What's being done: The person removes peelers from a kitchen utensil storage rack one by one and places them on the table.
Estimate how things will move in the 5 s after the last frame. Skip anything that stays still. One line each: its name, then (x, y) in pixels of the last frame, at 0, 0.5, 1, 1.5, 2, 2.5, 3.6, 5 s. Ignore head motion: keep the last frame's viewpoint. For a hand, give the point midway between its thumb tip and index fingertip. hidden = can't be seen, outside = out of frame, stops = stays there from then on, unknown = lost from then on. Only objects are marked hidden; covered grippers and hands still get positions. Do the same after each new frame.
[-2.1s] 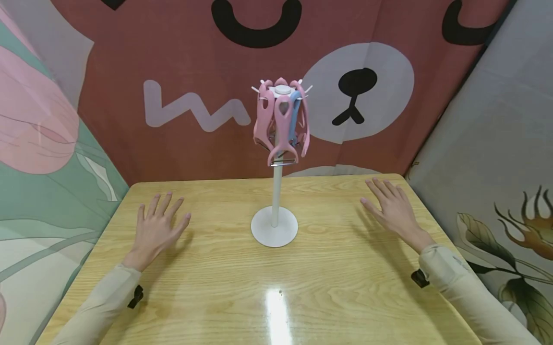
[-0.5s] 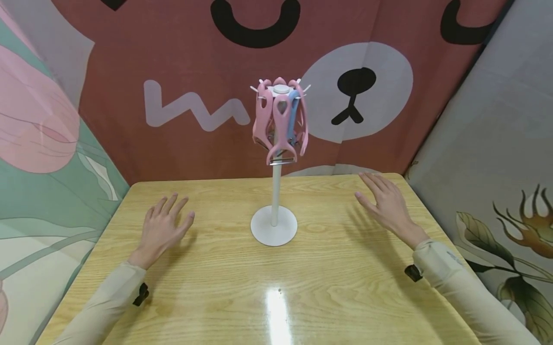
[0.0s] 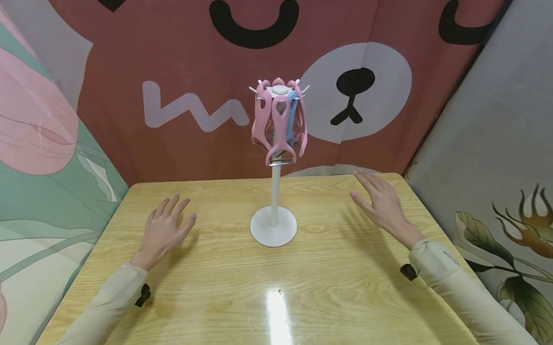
left hand: (193, 208) (195, 207) (196, 206) (198, 206) (200, 206) (205, 206) (211, 205) (222, 203)
right hand: (355, 183) (351, 179) (353, 173) (350, 170) (347, 167) (340, 162) (333, 155) (325, 148)

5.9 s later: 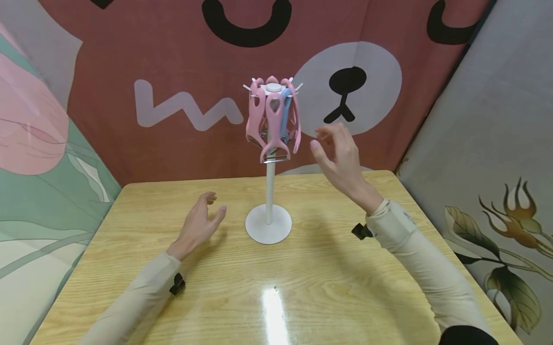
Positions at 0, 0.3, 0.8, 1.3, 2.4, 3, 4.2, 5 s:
left hand: (222, 200) (224, 199) (234, 200) (240, 201) (259, 198) (267, 194) (274, 193) (274, 196)
right hand: (317, 136) (315, 133) (313, 128) (310, 124) (304, 118) (302, 116) (304, 111) (306, 107)

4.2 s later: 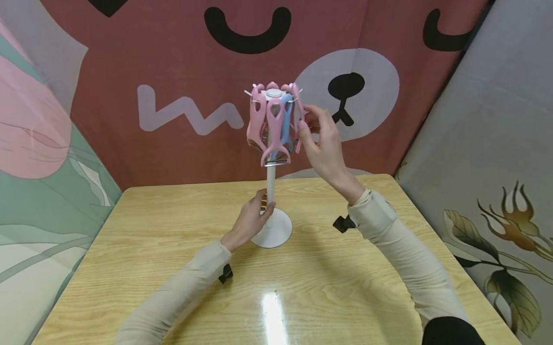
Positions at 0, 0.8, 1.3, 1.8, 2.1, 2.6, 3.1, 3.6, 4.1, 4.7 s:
pink Y-shaped peeler: (302, 118) (304, 114) (309, 114) (312, 118) (315, 120) (312, 128) (312, 132) (312, 136) (313, 141) (313, 149)
right hand: (304, 115) (306, 112) (310, 112) (314, 115) (317, 117) (314, 123) (314, 126) (314, 130) (315, 136) (315, 143)

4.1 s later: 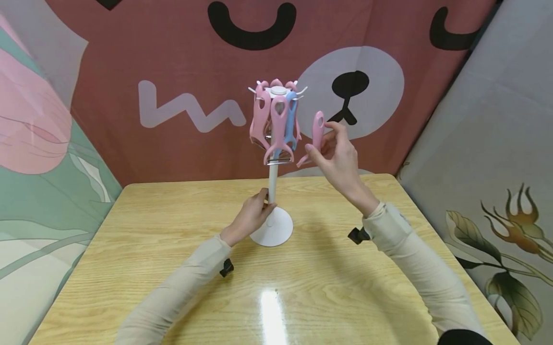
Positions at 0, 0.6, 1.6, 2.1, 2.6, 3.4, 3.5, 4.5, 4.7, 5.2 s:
pink Y-shaped peeler: (317, 140) (317, 148) (315, 163) (315, 168) (315, 174) (315, 183) (315, 184) (315, 197) (314, 200) (314, 205)
right hand: (319, 135) (319, 142) (316, 157) (316, 163) (316, 169) (317, 178) (317, 178) (315, 189) (314, 192) (314, 199)

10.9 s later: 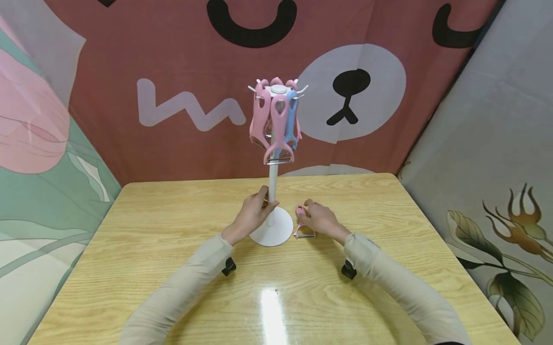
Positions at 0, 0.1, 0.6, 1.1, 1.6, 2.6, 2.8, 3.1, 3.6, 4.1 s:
right hand: (304, 210) (304, 210) (307, 207) (304, 205) (304, 203) (305, 202) (304, 201) (305, 199) (306, 197) (307, 194)

